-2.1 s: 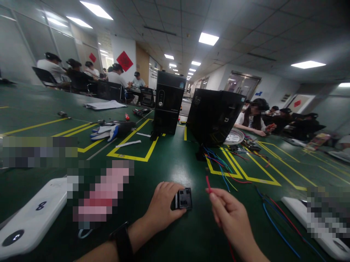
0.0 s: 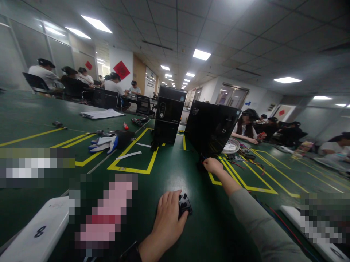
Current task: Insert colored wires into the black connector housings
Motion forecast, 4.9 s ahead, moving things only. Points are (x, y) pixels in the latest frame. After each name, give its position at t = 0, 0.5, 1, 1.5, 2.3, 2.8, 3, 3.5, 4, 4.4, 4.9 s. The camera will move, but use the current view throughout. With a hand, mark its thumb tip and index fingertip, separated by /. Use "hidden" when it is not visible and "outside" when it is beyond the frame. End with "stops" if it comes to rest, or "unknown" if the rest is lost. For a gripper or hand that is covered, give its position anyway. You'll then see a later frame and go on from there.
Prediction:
empty black connector housing: (185, 205) (184, 204) (188, 202) (181, 190) (194, 161) stops
black connector with red and blue wires: (200, 164) (200, 163) (201, 165) (204, 192) (206, 228) (207, 228) (205, 222) (197, 214) (196, 221) (191, 218) (190, 215)
left hand: (184, 210)/(183, 192) (184, 211)/(183, 192) (192, 220)/(196, 209) (187, 218)/(193, 200) (201, 171)/(200, 166) (197, 179)/(196, 177) (192, 200)/(198, 191) (196, 221)/(199, 203) (196, 231)/(197, 206) (196, 230)/(192, 211) (195, 230)/(193, 208)

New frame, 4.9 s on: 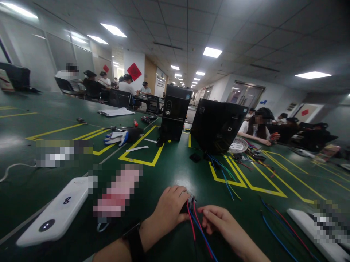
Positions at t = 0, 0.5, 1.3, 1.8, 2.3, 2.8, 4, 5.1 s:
left hand: (192, 218)/(192, 198) (181, 211)/(193, 198) (177, 192)/(179, 190) (180, 189)/(179, 186) (173, 192)/(179, 194) (177, 207)/(186, 188) (190, 214)/(187, 198) (190, 211)/(185, 197)
right hand: (203, 209)/(197, 213) (204, 211)/(200, 212) (207, 210)/(204, 214) (211, 205)/(207, 207) (207, 202)/(204, 202) (209, 203)/(215, 214) (192, 217)/(190, 205) (195, 215)/(192, 208)

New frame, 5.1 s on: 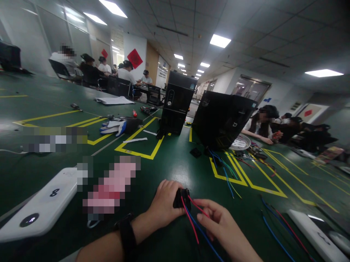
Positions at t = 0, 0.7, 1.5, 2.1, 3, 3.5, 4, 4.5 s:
right hand: (196, 215)/(191, 206) (199, 208)/(196, 204) (199, 207)/(197, 210) (199, 208)/(194, 210) (202, 206)/(199, 210) (195, 212)/(191, 216) (202, 206)/(198, 210) (197, 211)/(192, 212)

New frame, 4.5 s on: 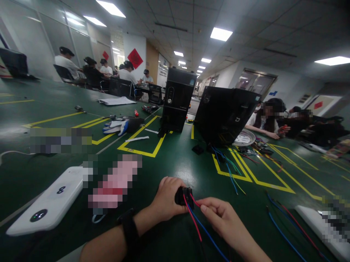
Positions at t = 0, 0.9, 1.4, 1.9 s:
right hand: (200, 207)/(194, 208) (203, 204)/(200, 208) (197, 214)/(193, 211) (205, 204)/(202, 207)

